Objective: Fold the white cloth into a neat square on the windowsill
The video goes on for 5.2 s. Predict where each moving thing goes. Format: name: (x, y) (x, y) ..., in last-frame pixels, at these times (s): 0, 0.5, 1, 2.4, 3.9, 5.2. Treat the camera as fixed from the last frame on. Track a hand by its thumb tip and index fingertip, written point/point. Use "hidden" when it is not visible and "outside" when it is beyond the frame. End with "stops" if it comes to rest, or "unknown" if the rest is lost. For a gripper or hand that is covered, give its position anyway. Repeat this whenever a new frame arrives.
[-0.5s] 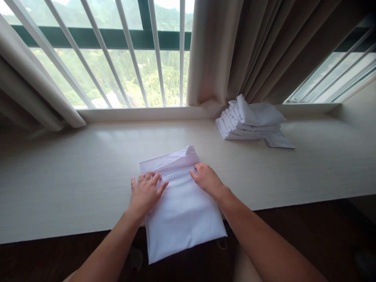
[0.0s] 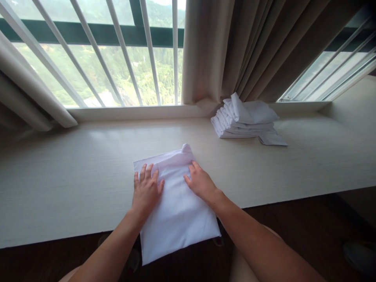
white cloth: (175, 204) (175, 203) (176, 203) (172, 201) (176, 197) (175, 193)
right hand: (185, 175)/(188, 170) (185, 173)/(190, 170) (184, 173)/(188, 168) (166, 161)/(178, 148) (186, 156)/(193, 147) (181, 169)/(184, 155)

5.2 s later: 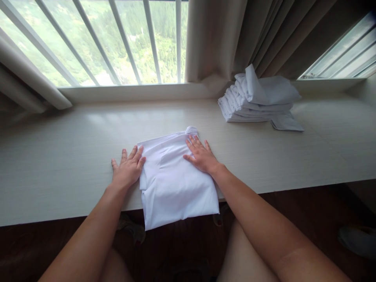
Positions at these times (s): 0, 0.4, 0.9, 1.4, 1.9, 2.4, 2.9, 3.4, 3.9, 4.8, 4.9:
white cloth: (176, 179) (176, 178) (175, 184) (175, 187) (174, 186) (172, 182) (173, 175) (176, 167) (173, 155) stops
left hand: (144, 157)/(143, 147) (143, 155)/(136, 144) (146, 156)/(143, 152) (149, 156)/(145, 147) (148, 156)/(142, 145) (167, 168)/(165, 153) (169, 163)/(167, 150) (171, 171)/(171, 156) (171, 168)/(170, 153) (174, 174)/(172, 157) (173, 175)/(171, 158)
right hand: (184, 154)/(186, 140) (190, 148)/(193, 135) (191, 150)/(193, 141) (187, 151)/(191, 141) (185, 149)/(189, 136) (184, 146)/(188, 133) (178, 158)/(183, 142) (184, 149)/(190, 136) (175, 160)/(178, 146) (178, 170)/(179, 152) (180, 168)/(179, 154)

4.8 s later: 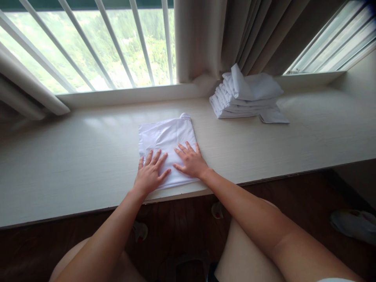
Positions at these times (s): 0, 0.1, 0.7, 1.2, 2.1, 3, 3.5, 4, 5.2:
white cloth: (169, 151) (168, 151) (168, 152) (168, 154) (164, 164) (168, 180) (166, 184) (164, 181) (162, 171)
left hand: (169, 169)/(167, 154) (168, 170)/(166, 155) (150, 187)/(149, 187) (150, 188)/(153, 182) (138, 201)/(146, 195) (144, 194)/(153, 187) (143, 196)/(148, 192) unknown
right hand: (173, 165)/(174, 149) (175, 163)/(174, 151) (177, 187)/(175, 180) (178, 181)/(177, 179) (198, 191)/(188, 181) (210, 210)/(191, 183) (197, 190)/(185, 180) (195, 179)/(193, 180) (183, 151)/(189, 162)

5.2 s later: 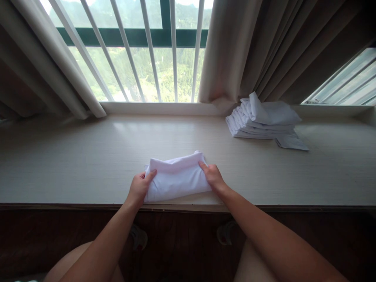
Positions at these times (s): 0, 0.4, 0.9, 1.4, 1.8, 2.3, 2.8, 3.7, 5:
left hand: (158, 170)/(157, 176) (158, 173)/(154, 172) (160, 163)/(158, 165) (171, 166)/(171, 162) (179, 176)/(175, 163) stops
right hand: (199, 162)/(203, 174) (198, 162)/(200, 172) (198, 162)/(202, 174) (200, 160)/(202, 172) (200, 159)/(202, 172) (200, 159)/(201, 172) (198, 166)/(198, 159) (181, 173)/(184, 159) unknown

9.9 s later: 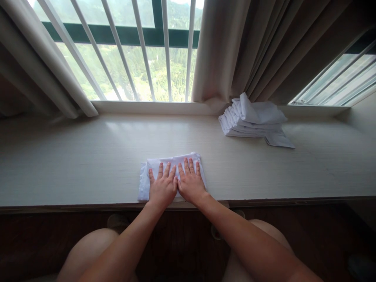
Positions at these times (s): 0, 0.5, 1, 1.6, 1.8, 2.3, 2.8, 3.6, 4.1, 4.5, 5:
left hand: (176, 178)/(176, 165) (175, 174)/(175, 164) (159, 168)/(155, 159) (155, 167)/(152, 158) (153, 166)/(147, 154) (165, 189)/(164, 173) (125, 250)/(120, 224) (101, 281)/(95, 256) (112, 257)/(111, 238) (155, 200)/(152, 181) (150, 192)/(149, 181)
right hand: (176, 179)/(179, 163) (175, 176)/(179, 162) (181, 167)/(189, 154) (185, 165)/(189, 154) (194, 166)/(196, 154) (204, 197)/(202, 183) (161, 210)/(160, 190) (138, 207)/(142, 186) (157, 201)/(161, 178) (185, 187)/(196, 170) (195, 182)/(199, 169)

